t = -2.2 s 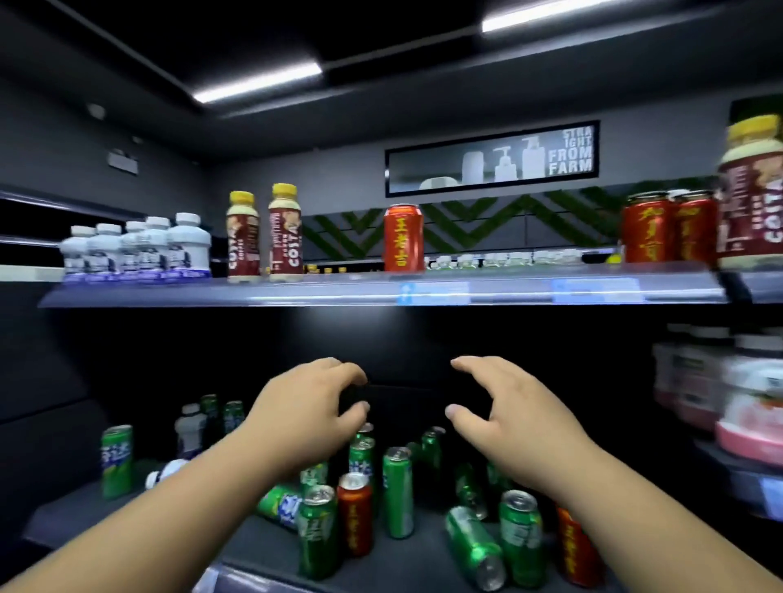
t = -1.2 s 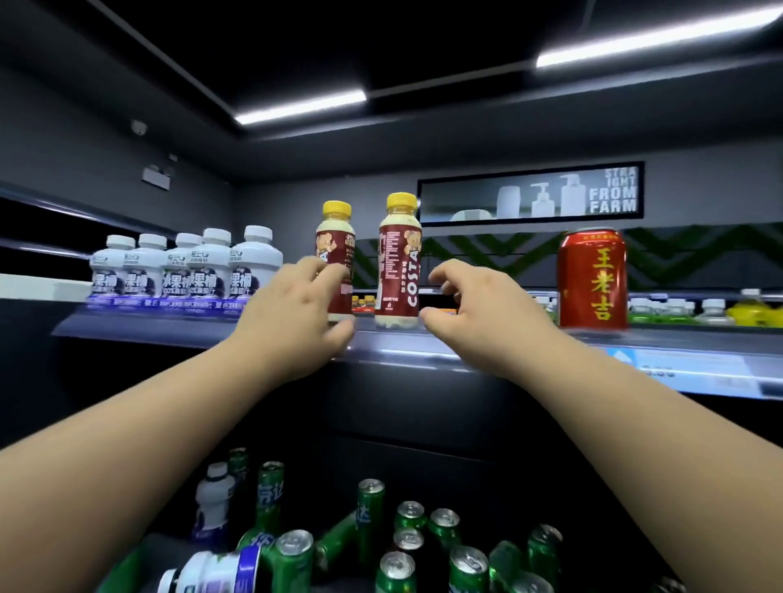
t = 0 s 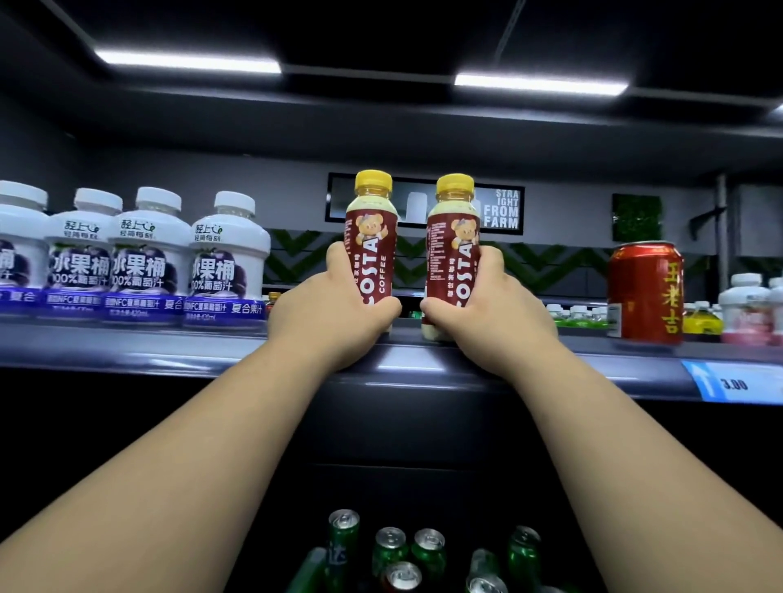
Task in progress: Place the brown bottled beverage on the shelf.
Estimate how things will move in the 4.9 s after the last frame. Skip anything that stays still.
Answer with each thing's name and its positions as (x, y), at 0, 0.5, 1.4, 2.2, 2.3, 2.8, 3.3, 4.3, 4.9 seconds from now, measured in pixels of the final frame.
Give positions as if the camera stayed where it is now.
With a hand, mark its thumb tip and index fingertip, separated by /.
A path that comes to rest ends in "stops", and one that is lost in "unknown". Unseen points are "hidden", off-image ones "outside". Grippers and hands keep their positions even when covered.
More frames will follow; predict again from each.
brown Costa coffee bottle with yellow cap: (371, 252) (373, 252) (404, 234) outside outside outside outside outside outside
brown Costa coffee bottle with yellow cap: (451, 256) (448, 255) (522, 239) outside outside outside outside outside outside
left hand: (389, 293)/(344, 261) (401, 295)/(345, 261) (428, 293)/(369, 220) outside outside outside outside outside outside
right hand: (426, 298)/(472, 266) (422, 300)/(465, 259) (505, 309)/(538, 231) outside outside outside outside outside outside

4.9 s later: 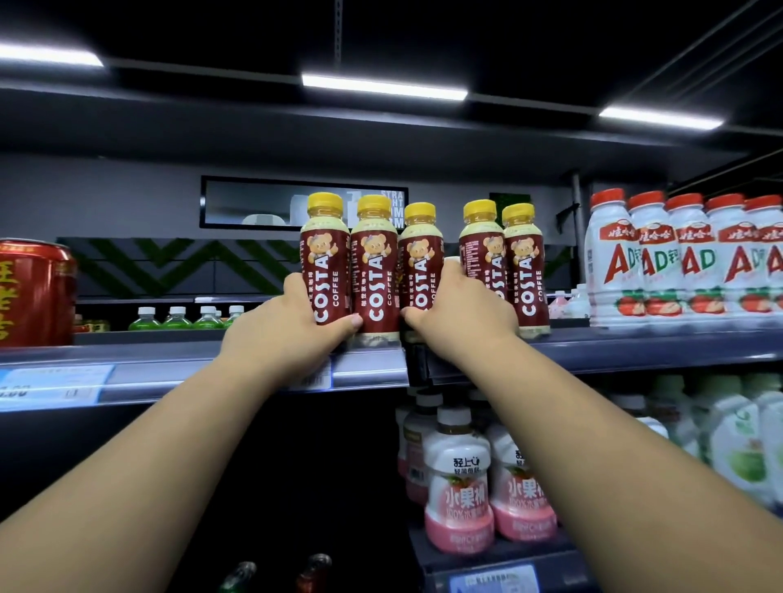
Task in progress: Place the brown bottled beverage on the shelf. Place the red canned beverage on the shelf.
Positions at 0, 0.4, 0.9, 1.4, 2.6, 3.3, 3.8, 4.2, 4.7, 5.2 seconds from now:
brown Costa coffee bottle with yellow cap: (325, 269) (325, 269) (324, 270) (334, 269) (350, 266) (341, 268) stops
brown Costa coffee bottle with yellow cap: (421, 271) (429, 269) (428, 270) (439, 279) stops
left hand: (360, 312)/(307, 289) (359, 313)/(307, 288) (360, 311)/(310, 283) (371, 314)/(320, 287) (413, 315)/(368, 257) outside/(285, 552) outside outside outside/(277, 585) outside/(310, 534)
right hand: (410, 302)/(447, 276) (414, 303)/(450, 278) (418, 304)/(446, 287) (482, 300)/(524, 245) (487, 308)/(509, 258) outside/(309, 557) outside outside outside outside/(354, 576)

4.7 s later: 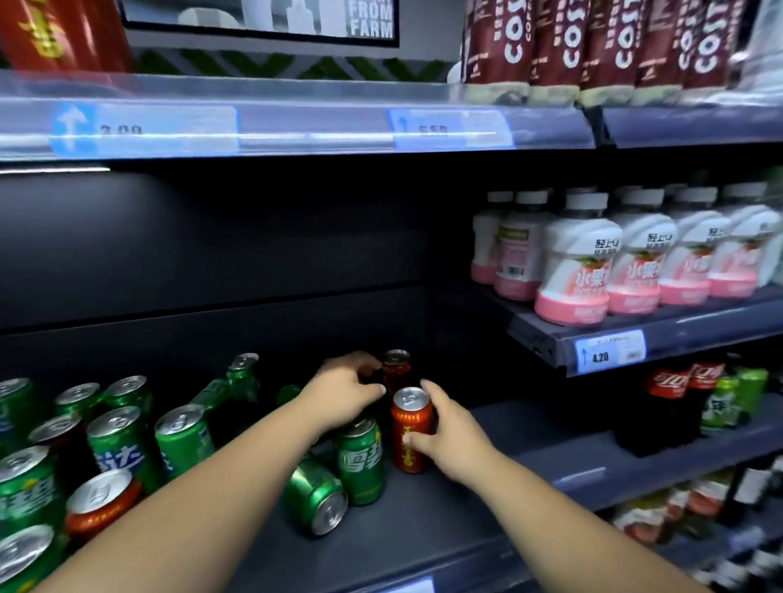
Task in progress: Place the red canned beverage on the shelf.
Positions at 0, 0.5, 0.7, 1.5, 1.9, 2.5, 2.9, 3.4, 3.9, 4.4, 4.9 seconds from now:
red Wanglaoji can: (61, 27) (61, 27) (61, 27) (61, 27) (61, 27) (61, 27) (61, 27) (61, 27) outside (86, 2) (112, 14)
red Wanglaoji can: (412, 429) (433, 398) (431, 399) (427, 386) (423, 341) (479, 114) outside (334, 22) (307, 4) (305, 19) (303, 17)
red Wanglaoji can: (396, 372) (396, 372) (398, 379) (369, 367) (339, 339) (290, 101) outside (255, 17) (210, 9) stops
left hand: (381, 389)/(379, 367) (387, 397)/(386, 335) (393, 396)/(392, 339) (376, 379)/(370, 316) (360, 333)/(331, 248) outside outside outside outside (207, 4)/outside (139, 9)/outside
right hand: (404, 436)/(422, 379) (430, 403)/(434, 361) (424, 405)/(430, 358) (413, 394)/(428, 343) (405, 344)/(426, 263) (490, 16)/outside outside outside outside outside outside

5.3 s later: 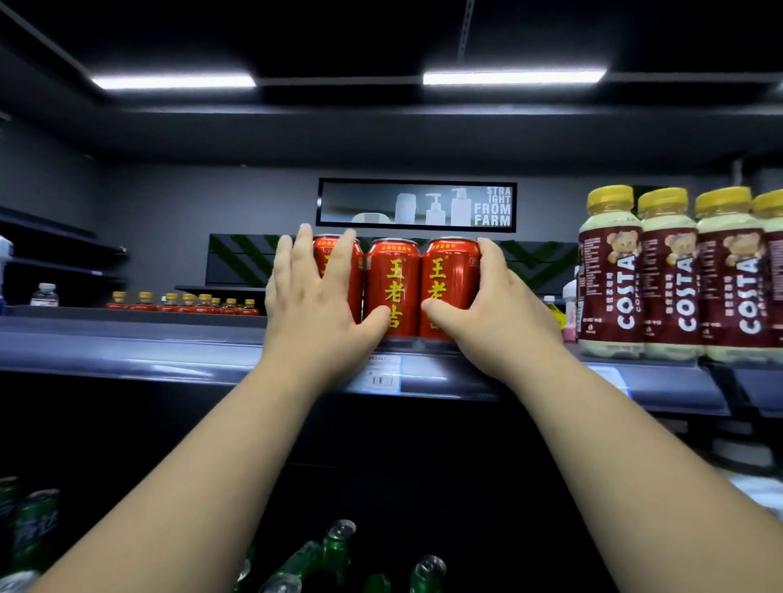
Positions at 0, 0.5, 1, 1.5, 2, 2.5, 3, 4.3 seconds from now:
red Wanglaoji can: outside outside outside outside outside outside outside (41, 285)
red Wanglaoji can: (185, 573) (185, 573) (185, 573) (185, 573) (185, 573) (185, 573) (195, 564) outside
left hand: (386, 302)/(348, 225) (395, 348)/(372, 281) outside/(301, 574) outside outside (150, 583)/(166, 541) (206, 566)/(214, 529) outside
right hand: (424, 299)/(480, 235) (406, 351)/(455, 259) outside/(411, 564) outside outside outside outside/(204, 548) (26, 236)/(86, 203)

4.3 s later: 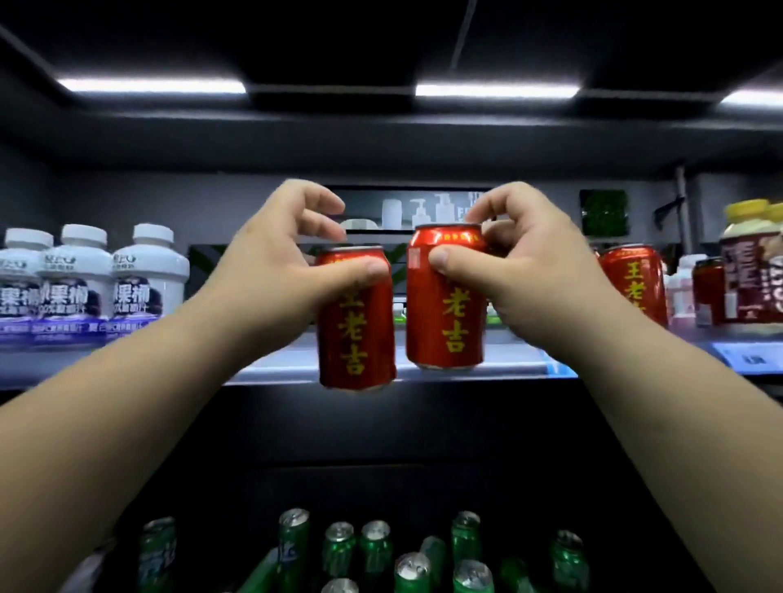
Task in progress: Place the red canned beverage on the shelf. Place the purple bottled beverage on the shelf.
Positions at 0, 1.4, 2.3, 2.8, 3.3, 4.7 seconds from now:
red Wanglaoji can: (716, 292) (716, 292) (716, 292) (647, 286) (636, 284) (629, 285)
red Wanglaoji can: (447, 296) (415, 290) (439, 290) (478, 287) stops
red Wanglaoji can: (355, 318) (367, 291) (391, 291) (434, 288) stops
left hand: (395, 264)/(350, 203) (388, 291)/(345, 231) (416, 291)/(374, 238) (459, 284)/(407, 226) (594, 307)/(564, 244) outside
right hand: (433, 254)/(464, 224) (392, 304)/(438, 227) (474, 349)/(480, 282) (643, 283)/(664, 243) (616, 303)/(666, 234) outside

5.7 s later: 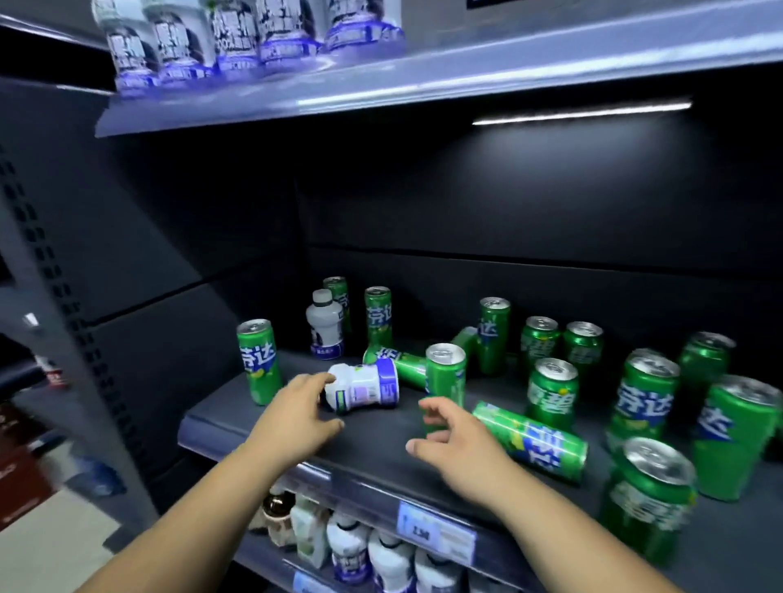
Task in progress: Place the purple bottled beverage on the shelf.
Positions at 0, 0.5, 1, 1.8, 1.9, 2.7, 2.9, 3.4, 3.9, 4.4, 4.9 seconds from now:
white and purple juice bottle: (360, 385) (361, 385) (349, 400) (351, 368) (350, 360) (336, 353) (325, 323) (345, 267) outside outside outside
white and purple juice bottle: (324, 324) (324, 324) (324, 324) (324, 324) (324, 324) (317, 331) (317, 324) (274, 258) outside outside outside
left hand: (340, 427)/(331, 382) (325, 410)/(333, 380) (357, 369)/(340, 368) (281, 314)/(283, 288) (287, 317)/(296, 285) (301, 335)/(317, 306) (298, 326)/(317, 294) (249, 252)/(267, 176) outside outside outside
right hand: (404, 448)/(413, 407) (375, 426)/(390, 388) (326, 414)/(358, 361) (335, 373)/(353, 339) (333, 365)/(353, 334) (311, 349)/(351, 320) (297, 323)/(340, 289) (302, 272)/(335, 191) outside outside outside

